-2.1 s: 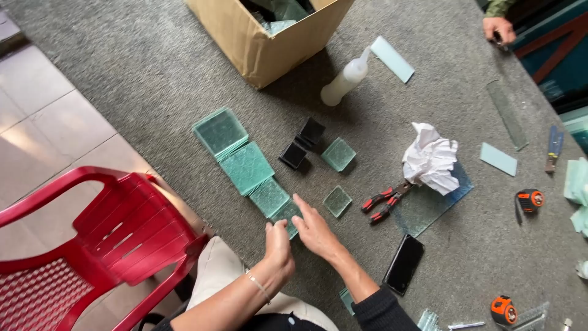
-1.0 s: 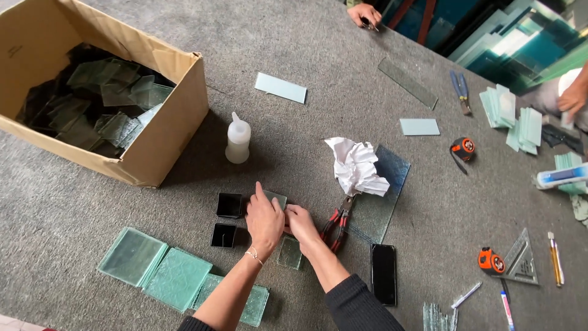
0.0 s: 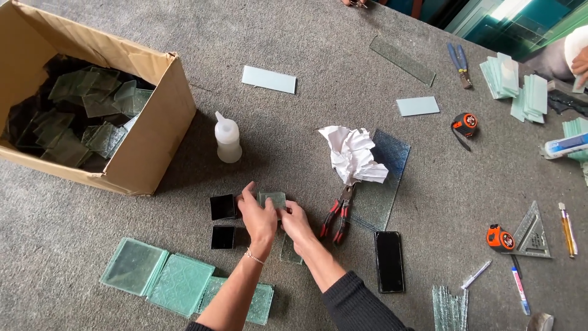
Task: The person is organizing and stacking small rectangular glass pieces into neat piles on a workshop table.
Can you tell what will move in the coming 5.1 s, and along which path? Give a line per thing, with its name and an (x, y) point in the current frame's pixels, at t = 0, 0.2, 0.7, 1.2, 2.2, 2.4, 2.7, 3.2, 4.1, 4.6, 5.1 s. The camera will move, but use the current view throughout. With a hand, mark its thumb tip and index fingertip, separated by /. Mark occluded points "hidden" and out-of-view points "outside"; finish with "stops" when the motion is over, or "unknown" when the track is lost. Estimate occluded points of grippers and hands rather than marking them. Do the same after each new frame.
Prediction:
stack of green glass squares: (273, 201) (273, 202) (307, 292) (286, 311) (282, 309) (282, 309) (281, 310) (284, 310) (284, 310) hidden hidden
clear textured glass square: (290, 251) (290, 251) (290, 251) (290, 251) (290, 251) (290, 251) (290, 251) (290, 251) (300, 298) (283, 306) (286, 311)
left hand: (268, 202)/(251, 184) (270, 203)/(253, 184) (297, 283)/(291, 261) outside outside/(276, 329) outside/(292, 327) outside/(286, 321) outside outside outside (278, 328)/(274, 316)
right hand: (276, 209)/(281, 203) (277, 211)/(283, 204) (315, 292)/(306, 283) (291, 314)/(290, 307) (304, 306)/(299, 282) (300, 301)/(284, 283) (292, 306)/(285, 287) (291, 295)/(288, 274) (299, 324)/(295, 276) outside/(282, 289) (280, 309)/(276, 286)

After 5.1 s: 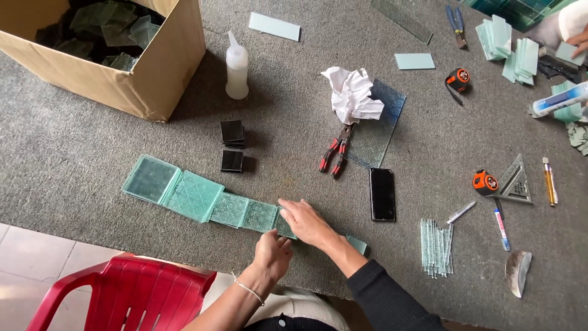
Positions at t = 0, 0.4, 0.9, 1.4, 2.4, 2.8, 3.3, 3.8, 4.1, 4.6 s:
stack of black glass squares: (231, 161) (231, 161) (234, 163) (238, 158) (295, 180) (298, 190) (294, 198) stops
left hand: (278, 235)/(275, 232) (252, 221)/(259, 215) (225, 146)/(208, 140) (224, 142)/(207, 138) (290, 160)/(280, 162) (296, 166)/(286, 168) (294, 169)/(282, 169) (296, 171)/(285, 168) (239, 140)/(230, 130) (185, 130)/(187, 128)
right hand: (281, 212)/(278, 199) (272, 185)/(269, 175) (239, 157)/(246, 151) (234, 140)/(235, 129) (291, 177)/(303, 173) (297, 188)/(308, 182) (303, 199)/(308, 189) (298, 205)/(307, 193) (296, 177)/(307, 164) (231, 143)/(217, 106)

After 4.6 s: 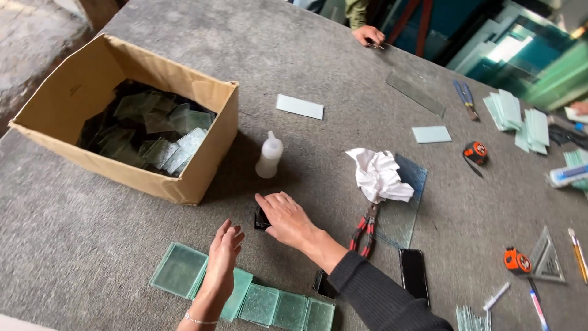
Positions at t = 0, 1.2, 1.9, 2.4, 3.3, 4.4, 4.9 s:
small stack of black glass squares: hidden (322, 244) (341, 256) stops
left hand: (232, 229)/(228, 220) (274, 262)/(274, 245) (320, 284)/(333, 269) (336, 288)/(335, 264) (332, 267)/(327, 251) (329, 287)/(322, 263) (332, 289)/(324, 262)
right hand: (268, 231)/(258, 196) (318, 257)/(313, 220) (345, 268)/(340, 235) (353, 276)/(353, 249) (350, 281)/(354, 260) (345, 300)/(351, 277) (340, 303)/(349, 276)

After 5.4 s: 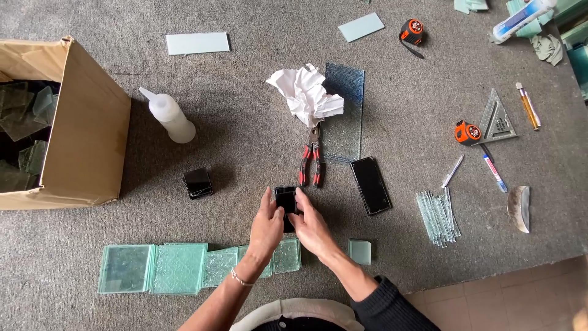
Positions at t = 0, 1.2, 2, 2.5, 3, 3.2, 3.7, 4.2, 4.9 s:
stack of black glass squares: (288, 222) (287, 222) (288, 223) (284, 224) (288, 224) (282, 224) (268, 233) stops
left hand: (283, 209)/(270, 188) (273, 201)/(260, 192) (270, 216)/(261, 201) (267, 218)/(260, 201) (272, 217)/(263, 199) (253, 217)/(247, 198) (199, 190)/(192, 183) (200, 184)/(190, 180) (189, 185)/(185, 181)
right hand: (291, 219)/(298, 192) (299, 215)/(306, 193) (291, 235)/(299, 207) (289, 235)/(289, 210) (290, 234)/(290, 211) (293, 227)/(292, 214) (208, 185)/(217, 170) (202, 190)/(211, 171) (194, 198)/(208, 175)

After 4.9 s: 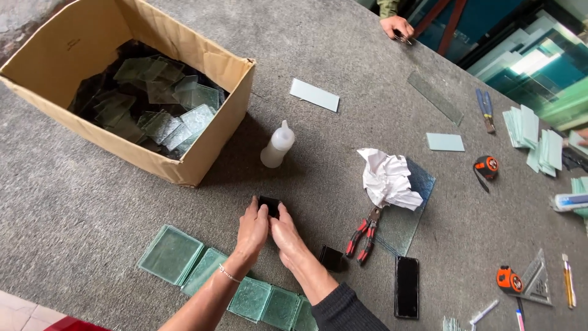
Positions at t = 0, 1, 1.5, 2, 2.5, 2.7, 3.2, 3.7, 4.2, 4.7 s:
stack of black glass squares: (268, 206) (311, 251) (309, 252) (301, 251) (305, 253) stops
left hand: (265, 207)/(256, 199) (303, 248)/(297, 236) (292, 248)/(288, 238) (272, 253)/(273, 238) (275, 259)/(275, 245) (277, 261)/(277, 247) (287, 265)/(280, 250) (295, 260)/(290, 244) (298, 250)/(292, 234) (300, 255)/(296, 238)
right hand: (267, 222)/(281, 205) (305, 256)/(324, 250) (308, 281)/(326, 254) (304, 264)/(307, 229) (334, 270)/(342, 233) (330, 276)/(334, 240) (311, 274)/(318, 236) (304, 263)/(307, 237) (340, 270)/(350, 258) (332, 266)/(340, 258)

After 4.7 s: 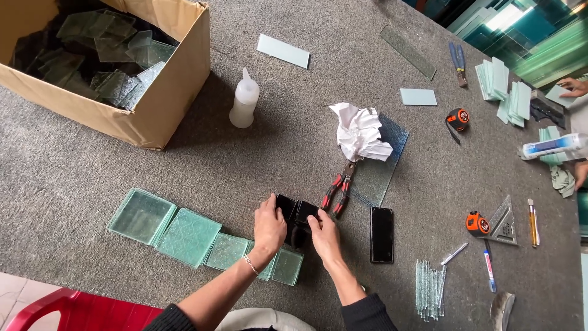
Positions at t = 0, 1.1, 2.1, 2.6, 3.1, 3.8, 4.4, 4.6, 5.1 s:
small pale green glass squares: (351, 292) (351, 292) (351, 292) (351, 292) (351, 292) (350, 289) (336, 267) (305, 240) (291, 231)
left hand: (278, 211)/(274, 196) (286, 219)/(291, 197) (287, 246)/(291, 233) (285, 245)/(291, 235) (286, 242)/(293, 235) (265, 255)/(270, 245) (269, 287)/(271, 271) (285, 258)/(286, 240) (285, 240)/(285, 225)
right hand: (310, 218)/(318, 212) (301, 225)/(300, 198) (298, 247)/(309, 229) (304, 245)/(310, 229) (303, 246)/(307, 230) (350, 314)/(364, 278) (334, 288)/(340, 260) (306, 263)/(311, 232) (300, 252)/(299, 226)

